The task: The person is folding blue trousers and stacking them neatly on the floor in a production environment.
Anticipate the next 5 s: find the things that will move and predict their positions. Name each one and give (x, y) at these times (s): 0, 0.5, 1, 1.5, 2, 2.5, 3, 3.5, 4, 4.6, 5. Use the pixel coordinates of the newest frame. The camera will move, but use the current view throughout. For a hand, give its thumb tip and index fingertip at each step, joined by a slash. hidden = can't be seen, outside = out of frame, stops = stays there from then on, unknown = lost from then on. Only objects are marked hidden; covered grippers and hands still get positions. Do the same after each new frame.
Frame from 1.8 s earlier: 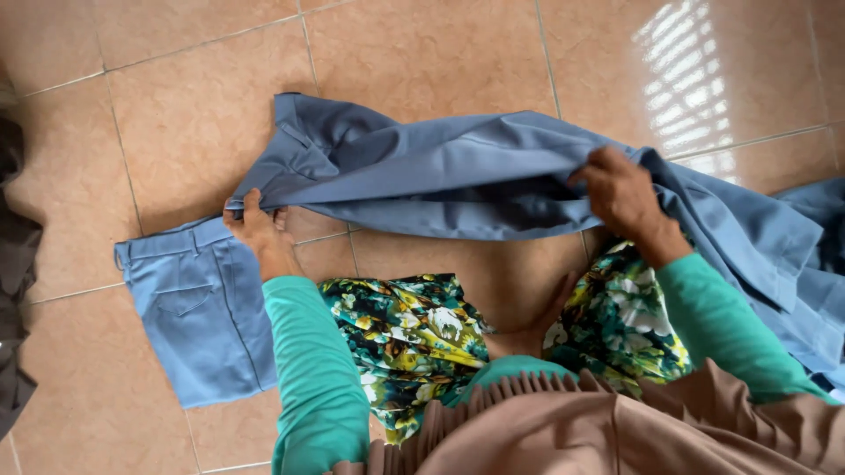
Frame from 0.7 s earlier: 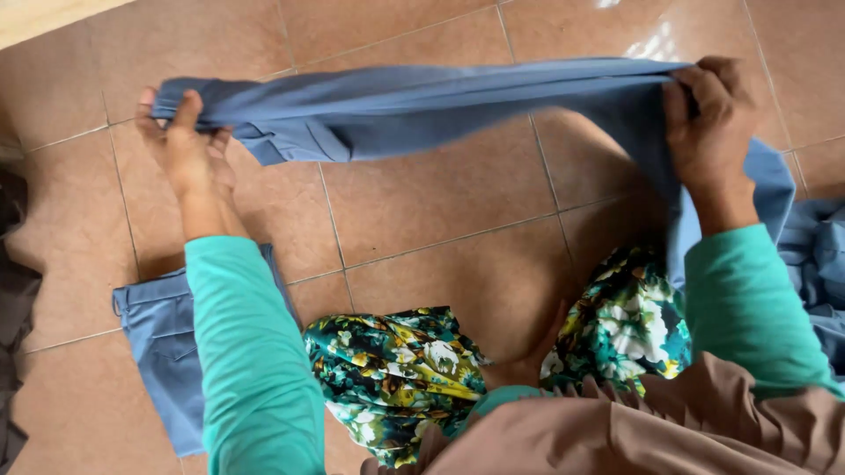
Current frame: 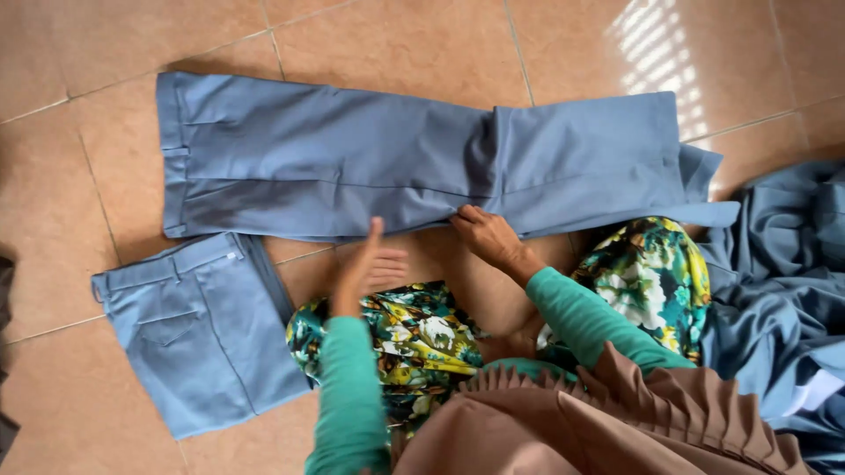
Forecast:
blue trousers: (416, 158) (380, 168) (356, 167) (358, 167) (358, 172) (368, 163) (377, 169) (376, 174) (376, 167) (387, 169) (375, 173)
left hand: (368, 217)/(396, 250) (270, 198)/(290, 195) (336, 241)/(333, 240) (387, 232)/(379, 222) (387, 232)/(386, 230) (388, 233)/(387, 221) (376, 228)/(374, 226) (426, 198)/(425, 177) (415, 172)/(394, 149) (400, 152)/(377, 128) (430, 189)/(401, 168)
right hand: (457, 222)/(458, 226) (514, 232)/(493, 210) (528, 182)/(519, 175) (511, 144)/(523, 140) (530, 175)/(553, 170) (573, 153)/(586, 134) (586, 187)/(589, 174) (485, 167)/(488, 140) (540, 135)/(558, 106) (566, 137)/(594, 107) (557, 168)/(581, 157)

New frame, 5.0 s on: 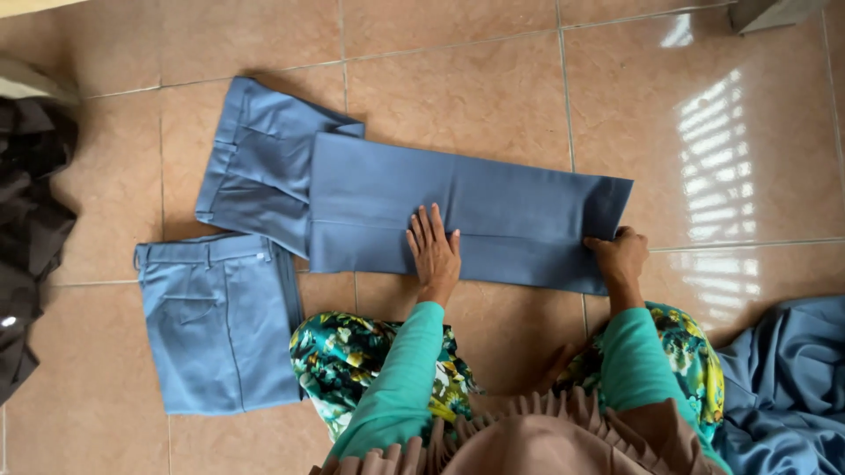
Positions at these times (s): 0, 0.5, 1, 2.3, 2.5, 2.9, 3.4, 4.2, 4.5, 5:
blue trousers: (409, 205) (494, 214) (453, 190) (443, 187) (440, 188) (442, 198) (469, 238) (460, 236) (491, 236) (494, 246)
left hand: (457, 233)/(434, 207) (562, 262)/(548, 234) (479, 211)/(498, 208) (501, 214)/(492, 182) (503, 232)/(493, 201) (457, 262)/(444, 234) (506, 341)/(483, 277) (518, 356)/(524, 347) (430, 288)/(419, 272) (417, 290)/(403, 260)
right hand: (587, 239)/(614, 233) (790, 225)/(799, 190) (556, 192)/(592, 139) (578, 210)/(606, 187) (528, 239)/(543, 211) (587, 265)/(629, 244) (628, 295)/(638, 266) (493, 317)/(490, 283) (542, 312)/(525, 273) (509, 301)/(517, 270)

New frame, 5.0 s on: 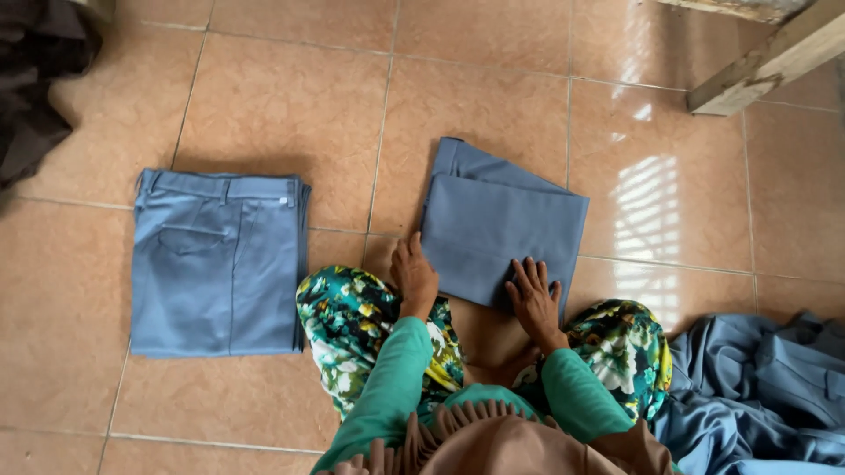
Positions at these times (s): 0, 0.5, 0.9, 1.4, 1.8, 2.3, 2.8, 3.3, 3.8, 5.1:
blue trousers: (502, 231) (488, 229) (480, 227) (489, 226) (485, 228) (490, 243) (454, 237) (486, 241) (479, 248) (353, 217)
left hand: (428, 260)/(419, 231) (440, 258)/(434, 231) (444, 251)/(439, 226) (447, 248)/(441, 225) (444, 247)/(439, 224) (435, 264)/(401, 258) (463, 228)/(427, 214) (438, 280)/(416, 276) (456, 295)/(433, 277) (280, 261)/(264, 244)
right hand: (506, 283)/(515, 258) (435, 268)/(436, 243) (531, 231)/(543, 210) (553, 195)/(565, 174) (538, 268)/(554, 248) (484, 328)/(503, 274) (502, 310)/(494, 278) (496, 299)/(496, 305) (526, 284)/(541, 283) (433, 137)/(482, 101)

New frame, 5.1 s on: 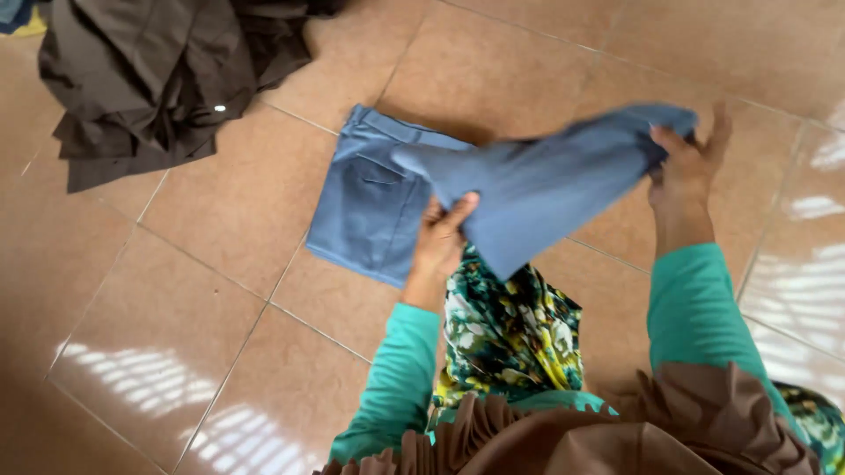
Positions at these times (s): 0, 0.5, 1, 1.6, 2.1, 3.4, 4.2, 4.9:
blue trousers: (541, 185) (381, 193) (383, 189) (636, 214) stops
left hand: (473, 201)/(461, 183) (375, 267)/(357, 259) (385, 264)/(357, 264) (414, 196)/(384, 177) (518, 184)/(500, 157) outside outside outside
right hand: (649, 132)/(717, 108) (461, 166)/(485, 136) (461, 155)/(478, 124) (454, 175)/(462, 143) (551, 191)/(575, 165) outside outside outside

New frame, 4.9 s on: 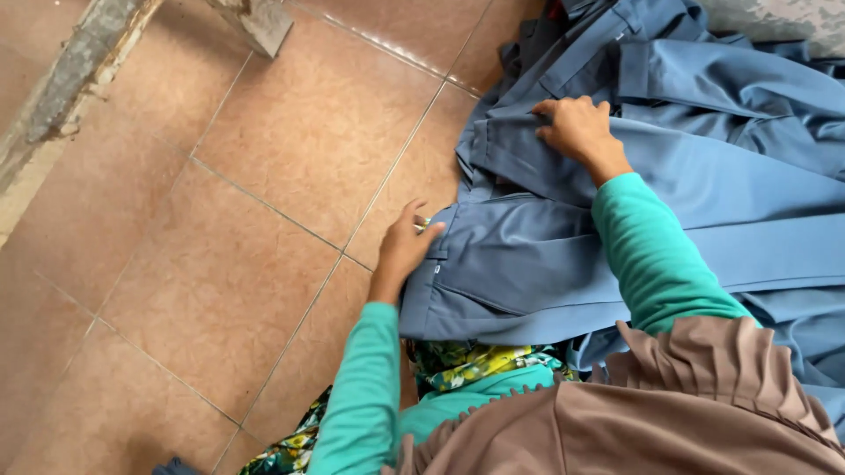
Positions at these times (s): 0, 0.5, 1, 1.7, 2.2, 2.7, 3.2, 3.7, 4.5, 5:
blue trousers: (634, 231) (590, 264) (585, 268) (445, 159) (268, 245) (234, 311) (225, 333) (205, 381) (208, 370) (177, 392)
left hand: (439, 228)/(423, 204) (399, 231)/(396, 204) (442, 226)/(435, 211) (262, 177)/(253, 164) (184, 365)/(189, 367) (165, 459)/(154, 465) (215, 382)/(243, 381) (150, 470)/(190, 469) (203, 425)/(226, 426) (183, 452)/(221, 440)
right hand: (539, 131)/(537, 113) (479, 221)/(475, 222) (477, 238)/(484, 226) (489, 101)/(514, 70) (359, 256)/(356, 251) (281, 352)/(288, 344) (294, 352)/(281, 356) (332, 312)/(334, 318) (323, 317)/(318, 292) (297, 301)/(292, 300)

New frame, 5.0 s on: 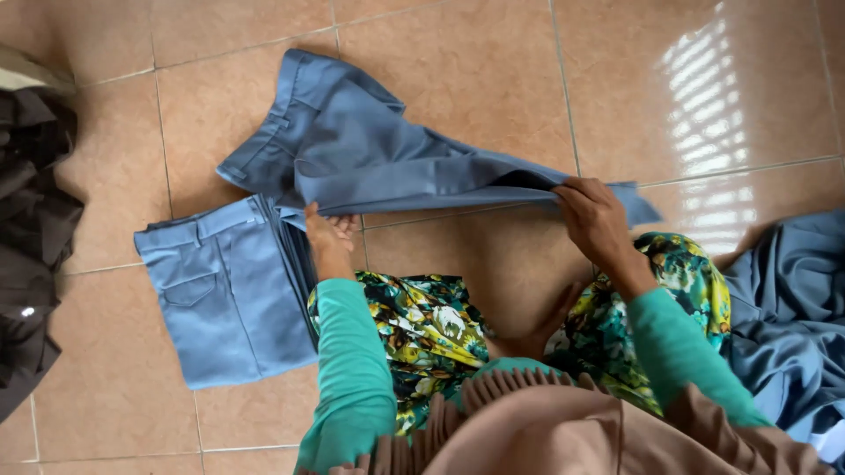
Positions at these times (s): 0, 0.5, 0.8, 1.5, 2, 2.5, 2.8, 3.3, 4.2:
blue trousers: (403, 165) (443, 189) (440, 188) (447, 189) (443, 185) (442, 130) (425, 170) (427, 179) (434, 178)
left hand: (313, 198)/(328, 216) (395, 236)/(363, 229) (413, 238)/(414, 225) (383, 228)/(381, 226) (434, 226)/(450, 254) (282, 133)/(296, 134) (299, 214)/(299, 232) (411, 179)/(415, 163) (451, 176)/(443, 151)
right hand: (557, 198)/(554, 192) (613, 273)/(603, 266) (610, 273)/(604, 244) (609, 289)/(601, 252) (651, 246)/(632, 233) (721, 124)/(698, 115) (626, 229)/(602, 216) (603, 179)/(613, 166) (617, 172)/(635, 164)

